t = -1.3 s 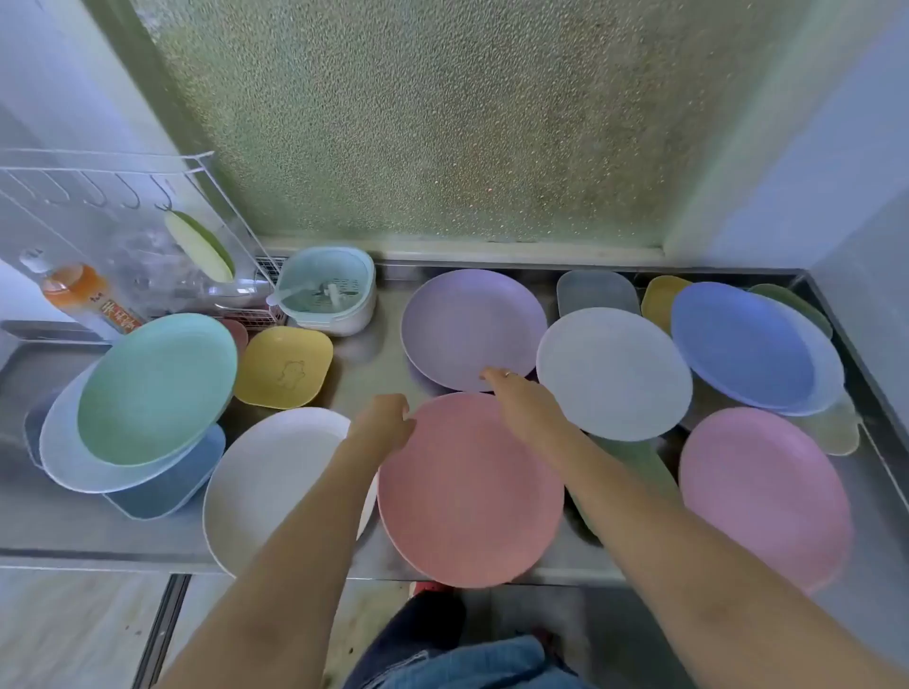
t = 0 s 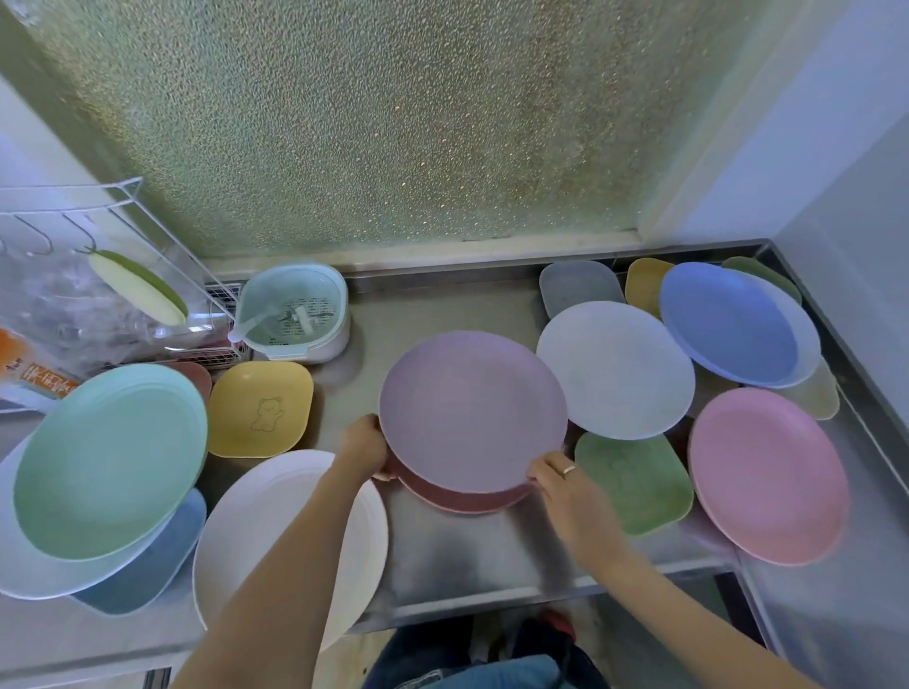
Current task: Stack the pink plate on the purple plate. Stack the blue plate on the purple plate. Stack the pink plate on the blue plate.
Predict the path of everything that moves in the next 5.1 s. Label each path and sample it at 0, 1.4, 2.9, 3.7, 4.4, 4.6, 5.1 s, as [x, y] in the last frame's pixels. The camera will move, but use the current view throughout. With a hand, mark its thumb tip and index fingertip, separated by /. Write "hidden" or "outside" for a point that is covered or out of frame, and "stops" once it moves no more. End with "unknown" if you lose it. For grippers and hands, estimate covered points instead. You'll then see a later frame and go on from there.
purple round plate: [473, 411] [484, 421] [511, 523] stops
blue round plate: [729, 321] [729, 321] [516, 365] [474, 413] [483, 416] stops
pink round plate: [768, 475] [768, 475] [768, 475] [768, 475] [780, 477] [773, 463] [539, 400]
left hand: [380, 438]/[390, 440] [394, 425]/[389, 419] [389, 382]/[406, 405] [404, 442]/[392, 426] [579, 447]/[580, 441] [608, 425]/[589, 435] [446, 410]/[459, 435]
right hand: [538, 488]/[532, 485] [610, 446]/[590, 431] [550, 433]/[530, 427] [568, 449]/[556, 428] [734, 543]/[717, 514] [738, 534]/[727, 509] [579, 483]/[550, 472]

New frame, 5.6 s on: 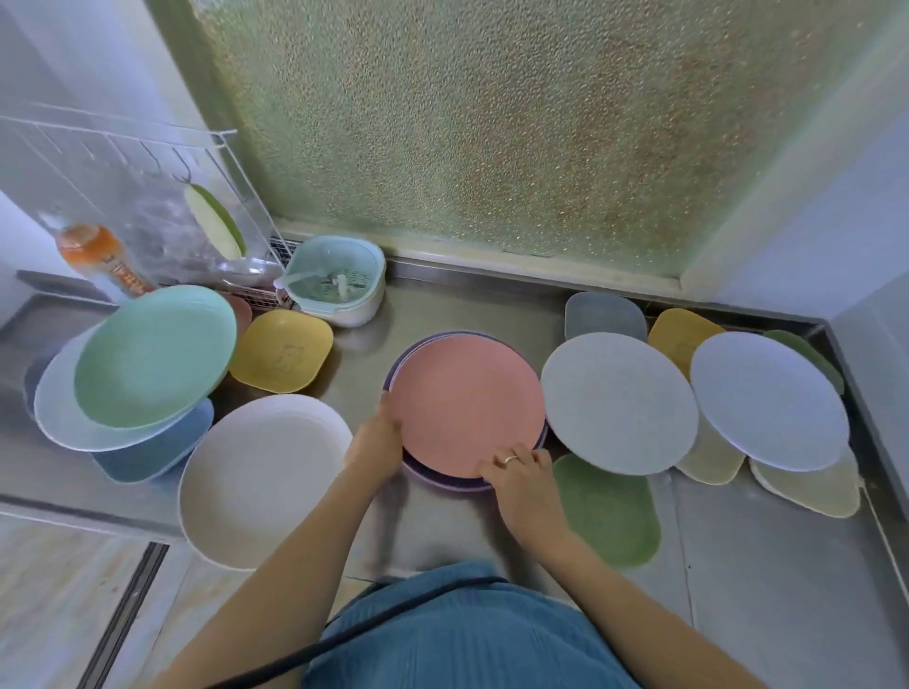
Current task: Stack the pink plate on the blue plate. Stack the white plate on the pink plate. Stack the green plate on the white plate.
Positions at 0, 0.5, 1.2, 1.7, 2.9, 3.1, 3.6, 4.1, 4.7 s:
cream white round plate: [264, 480] [264, 480] [272, 477] [268, 472] [468, 402] stops
green round plate: [155, 355] [155, 355] [155, 355] [155, 355] [155, 355] [155, 355] [155, 355] [159, 352] [220, 356]
left hand: [396, 414]/[392, 397] [395, 416]/[394, 399] [203, 517]/[196, 494] [196, 517]/[197, 521] [402, 415]/[390, 381] [402, 412]/[389, 379] [219, 385]/[206, 362] [198, 452]/[204, 406] [127, 374]/[102, 356]
right hand: [505, 485]/[483, 483] [502, 477]/[480, 476] [357, 514]/[329, 505] [352, 497]/[338, 500] [527, 437]/[531, 407] [523, 437]/[530, 404] [359, 412]/[336, 389] [217, 371]/[244, 361] [294, 351]/[289, 356]

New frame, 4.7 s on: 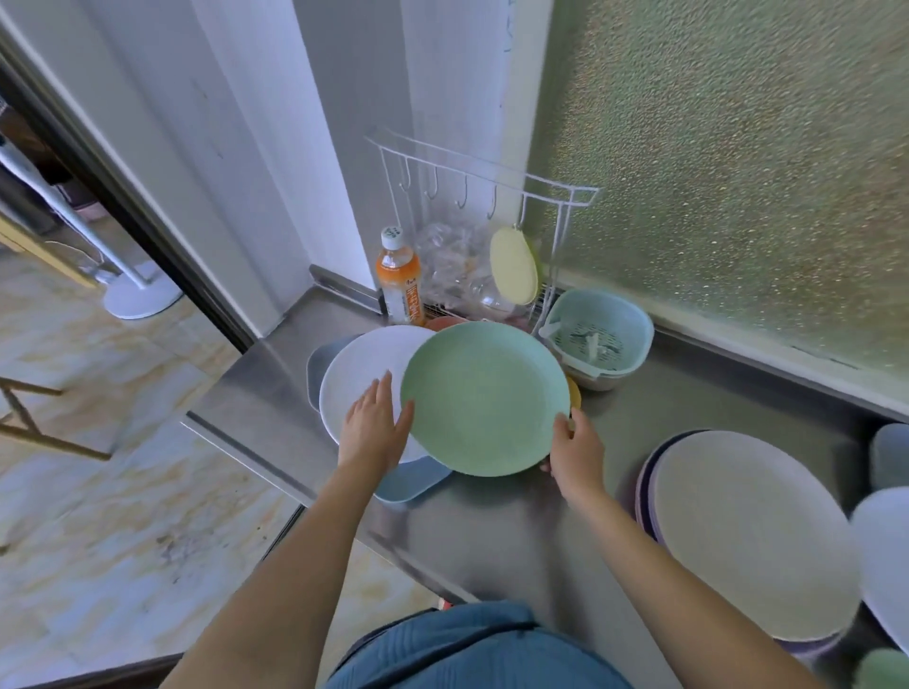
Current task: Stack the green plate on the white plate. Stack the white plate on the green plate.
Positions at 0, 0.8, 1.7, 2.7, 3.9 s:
green round plate: [486, 398] [781, 539] [718, 522] [696, 517] [696, 517]
white round plate: [368, 378] [368, 378] [368, 378] [412, 400] [473, 423]
left hand: [409, 396]/[385, 369] [673, 488]/[670, 442] [617, 487]/[617, 466] [455, 451]/[452, 438] [497, 464]/[503, 459]
right hand: [562, 414]/[550, 415] [888, 593]/[898, 567] [818, 570]/[817, 538] [806, 551]/[803, 525] [535, 433]/[535, 449]

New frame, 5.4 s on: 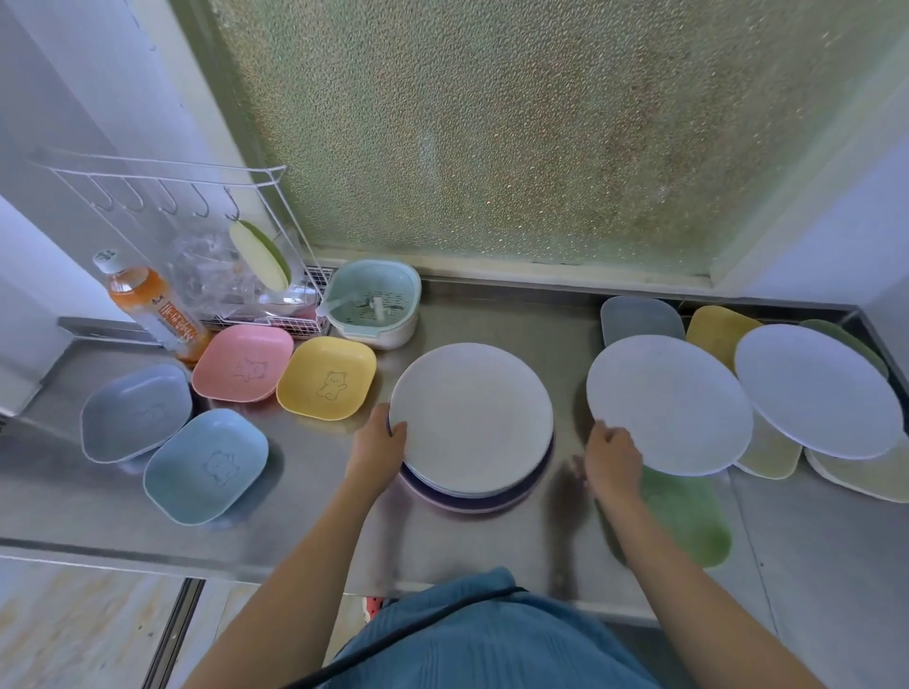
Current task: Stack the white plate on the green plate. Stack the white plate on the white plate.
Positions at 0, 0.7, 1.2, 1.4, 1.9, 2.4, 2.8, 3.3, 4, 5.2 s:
white round plate: [472, 418] [453, 429] [453, 429] [453, 429] [453, 429] hidden hidden hidden hidden hidden
white round plate: [669, 403] [667, 406] [535, 365] [490, 387] [470, 412] [469, 415] [473, 416] [473, 416] [473, 416] hidden
white round plate: [818, 391] [818, 391] [818, 391] [818, 391] [818, 391] [818, 391] [818, 391] [831, 384] [666, 323] [469, 411]
left hand: [401, 421]/[396, 409] [398, 422]/[392, 409] [387, 404]/[386, 402] [376, 388]/[387, 400] [394, 410]/[385, 394] [391, 412]/[383, 397] [411, 399]/[403, 394] [414, 414]/[408, 406] [396, 418]/[391, 407] [395, 414]/[391, 411]
right hand: [604, 422]/[596, 440] [612, 435]/[619, 421] [549, 429]/[545, 432] [534, 443]/[534, 450] [527, 455]/[535, 467] [556, 427]/[563, 462] [745, 426]/[724, 437] [760, 420]/[757, 408] [656, 387]/[661, 392] [540, 434]/[550, 468]

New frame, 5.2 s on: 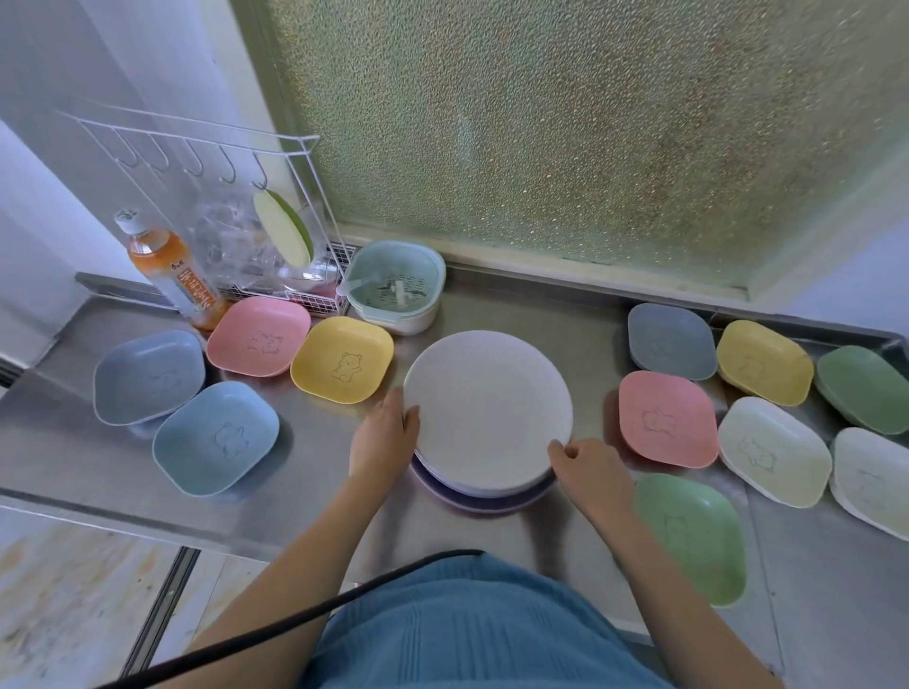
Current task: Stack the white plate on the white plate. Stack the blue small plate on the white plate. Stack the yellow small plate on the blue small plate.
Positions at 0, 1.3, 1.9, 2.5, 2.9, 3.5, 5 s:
white round plate: [487, 409] [468, 431] stops
small blue square plate: [216, 438] [259, 428] [444, 382] [486, 403] [492, 402] [492, 402] hidden
small yellow square plate: [342, 359] [342, 359] [342, 359] [342, 359] [342, 359] [350, 368] [491, 405]
left hand: [410, 404]/[406, 401] [262, 474]/[273, 471] [392, 378]/[389, 355] [430, 386]/[425, 361] [354, 391]/[331, 391] [308, 387]/[314, 389] [447, 384]/[441, 362]
right hand: [558, 440]/[565, 476] [307, 431]/[303, 439] [494, 424]/[492, 433] [531, 429]/[554, 423] [428, 404]/[434, 406] [400, 397]/[408, 393] [541, 420]/[560, 383]

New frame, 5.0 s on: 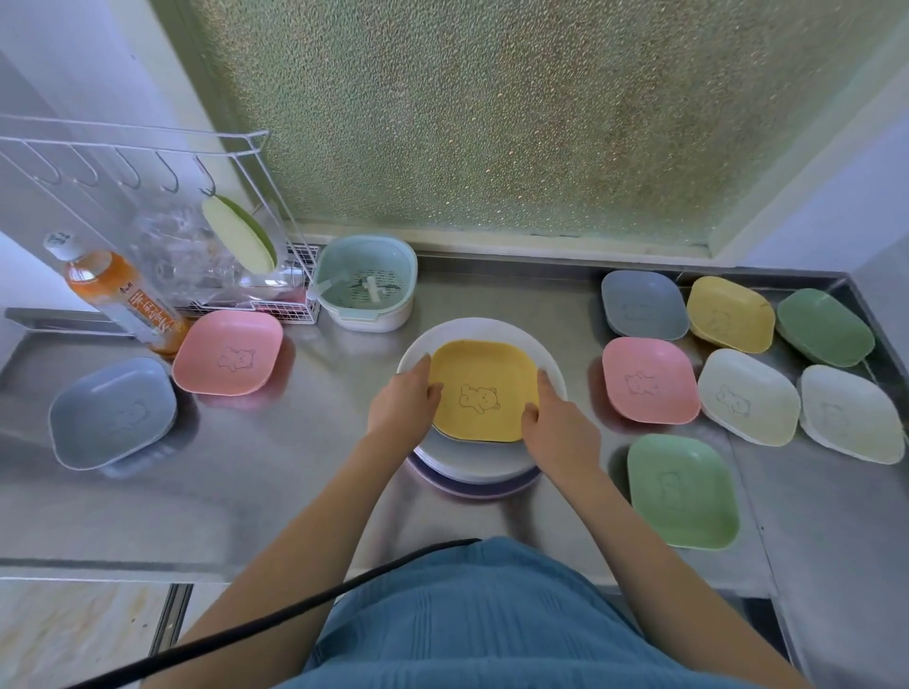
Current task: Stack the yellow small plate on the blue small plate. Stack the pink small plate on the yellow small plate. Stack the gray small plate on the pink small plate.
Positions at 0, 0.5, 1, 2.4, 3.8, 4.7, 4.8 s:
small pink square plate: [227, 352] [227, 352] [226, 351] [474, 377] [419, 399] stops
small gray square plate: [114, 412] [114, 412] [114, 412] [114, 412] [127, 410] [347, 352] [403, 343]
left hand: [437, 377]/[428, 355] [264, 381]/[242, 392] [244, 394]/[243, 397] [425, 398]/[424, 366] [180, 431]/[171, 448] [285, 390]/[276, 345] [341, 376]/[333, 326]
right hand: [536, 400]/[548, 361] [516, 403]/[534, 369] [464, 402]/[474, 368] [529, 401]/[538, 354] [298, 432]/[281, 401] [416, 333]/[412, 315] [471, 331]/[468, 316]

